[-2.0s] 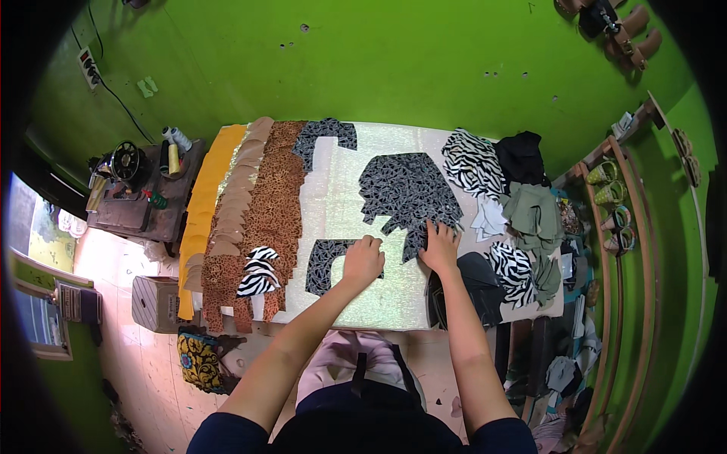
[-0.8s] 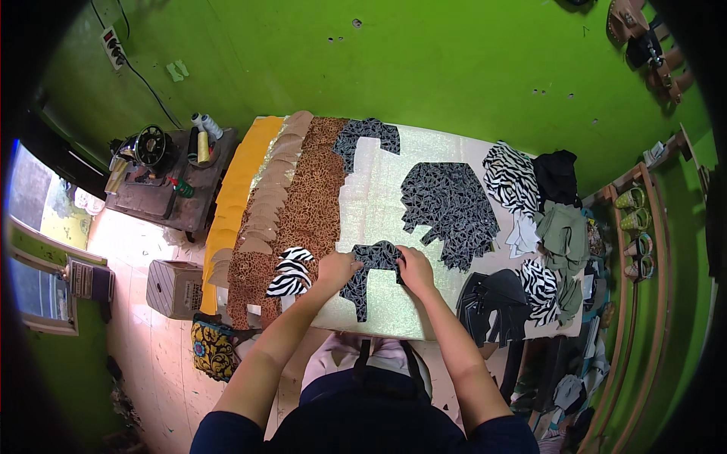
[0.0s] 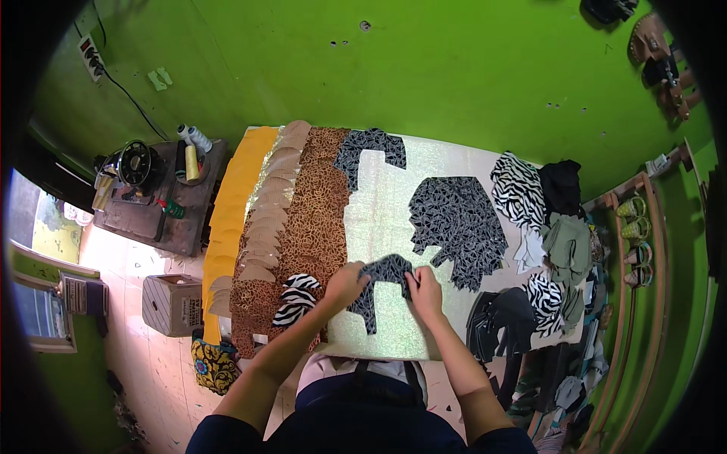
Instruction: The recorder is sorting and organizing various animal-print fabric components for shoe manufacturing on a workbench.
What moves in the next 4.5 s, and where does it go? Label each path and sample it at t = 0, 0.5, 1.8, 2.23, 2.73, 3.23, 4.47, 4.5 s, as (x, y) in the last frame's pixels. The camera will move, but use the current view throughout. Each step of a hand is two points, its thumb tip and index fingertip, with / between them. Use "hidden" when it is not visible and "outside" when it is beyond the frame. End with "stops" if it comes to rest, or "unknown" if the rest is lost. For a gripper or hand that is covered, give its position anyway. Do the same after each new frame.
black patterned U-shaped fabric piece: (368, 291) (352, 163) (358, 168) stops
black patterned scalloped fabric piece: (387, 268) (374, 155) stops
black patterned U-shaped fabric piece: hidden hidden (492, 210) (447, 271) (443, 313) (409, 327) stops
black patterned scalloped fabric piece: hidden hidden hidden hidden hidden (470, 266) (406, 286) (409, 286)
left hand: (368, 276)/(361, 266) (351, 164)/(346, 156) (446, 210)/(443, 183) (396, 250)/(392, 242) (401, 285)/(397, 269) (452, 287)/(453, 273) (384, 294)/(379, 275) (385, 293)/(378, 273)
right hand: (408, 272)/(418, 274) (402, 166)/(402, 161) (471, 213)/(481, 195) (436, 253)/(437, 230) (434, 272)/(428, 259) (478, 264)/(478, 246) (420, 292)/(433, 273) (422, 291)/(437, 273)

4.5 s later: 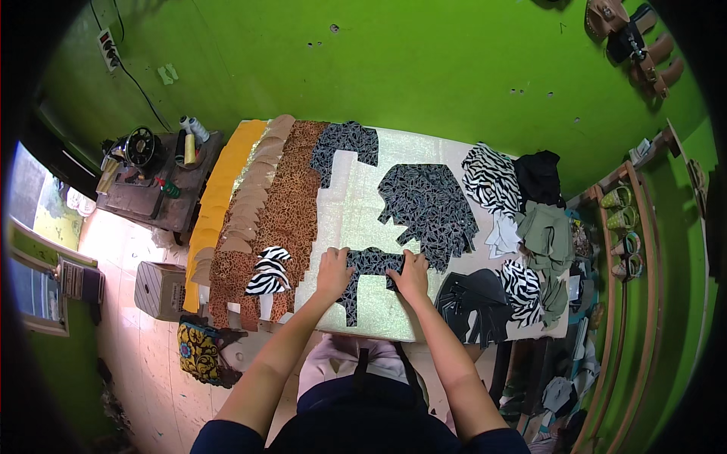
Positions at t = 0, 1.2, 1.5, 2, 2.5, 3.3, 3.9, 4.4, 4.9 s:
black patterned U-shaped fabric piece: (353, 286) (323, 158) (327, 161) (321, 168) stops
black patterned scalloped fabric piece: (374, 261) (344, 151) stops
black patterned U-shaped fabric piece: hidden hidden hidden (415, 196) (420, 199) (372, 259) (362, 268) stops
left hand: (352, 270)/(346, 250) (323, 160)/(320, 151) (321, 160)/(315, 145) (389, 199)/(390, 194) (398, 215)/(398, 208) (353, 252)/(347, 252) (398, 257)/(395, 244) (418, 259)/(413, 247) (420, 250)/(409, 241)
right hand: (389, 269)/(404, 253) (367, 162)/(376, 158) (366, 164)/(368, 160) (424, 200)/(440, 191) (442, 197)/(443, 189) (408, 255)/(404, 246) (440, 233)/(447, 230) (428, 233)/(449, 227) (430, 226)/(438, 236)

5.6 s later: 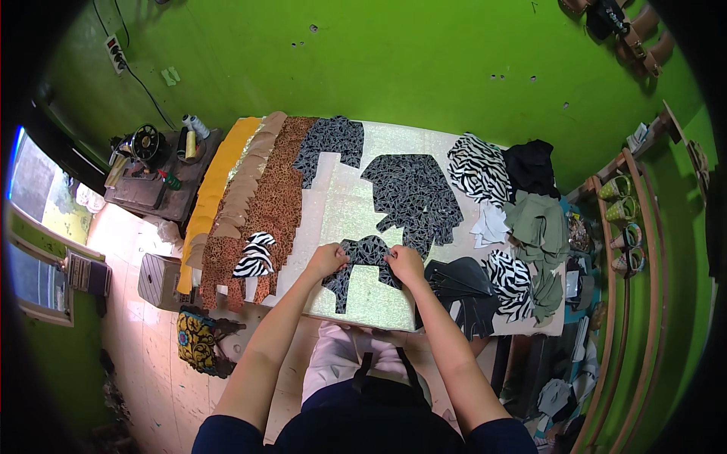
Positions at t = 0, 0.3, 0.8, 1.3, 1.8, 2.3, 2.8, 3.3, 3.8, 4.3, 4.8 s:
black patterned U-shaped fabric piece: (340, 279) (340, 279) (340, 279) (346, 271) (318, 197) (314, 167) stops
black patterned scalloped fabric piece: (367, 251) (367, 253) (369, 254) (371, 257) (339, 182) (332, 151) stops
black patterned U-shaped fabric piece: hidden hidden hidden hidden hidden hidden hidden (399, 181) (396, 176) (388, 173) (360, 239)
left hand: (350, 257)/(344, 257) (350, 261)/(342, 257) (351, 263)/(355, 233) (354, 264)/(354, 248) (320, 193)/(313, 174) (316, 164)/(312, 150) (311, 168)/(314, 163) (349, 196)/(353, 194) (378, 190)/(379, 174) (360, 187)/(357, 186) (339, 256)/(328, 267)
right hand: (385, 258)/(392, 255) (384, 261)/(392, 260) (387, 267)/(397, 248) (388, 268)/(399, 260) (359, 198)/(369, 183) (351, 164)/(357, 147) (347, 171)/(347, 165) (403, 194)/(421, 186) (407, 195)/(427, 183) (408, 185)/(412, 178) (378, 242)/(386, 232)

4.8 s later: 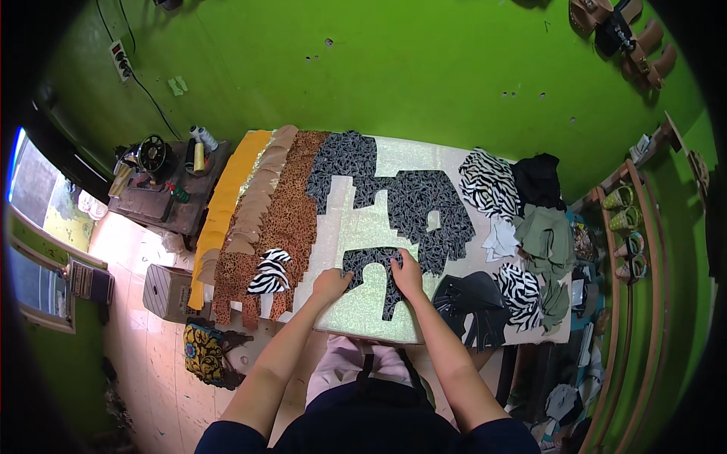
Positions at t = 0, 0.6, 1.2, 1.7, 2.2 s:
black patterned U-shaped fabric piece: (381, 259) (400, 271) stops
black patterned scalloped fabric piece: hidden (433, 243) (432, 252) (389, 255) (374, 262)
left hand: (354, 272)/(342, 283) (357, 272)/(345, 274) (409, 262)/(400, 259) (371, 254)/(368, 253) (355, 268)/(349, 269)
right hand: (392, 258)/(400, 248) (423, 251)/(433, 235) (447, 243)/(449, 239) (400, 253)/(400, 243) (390, 269)/(389, 255)

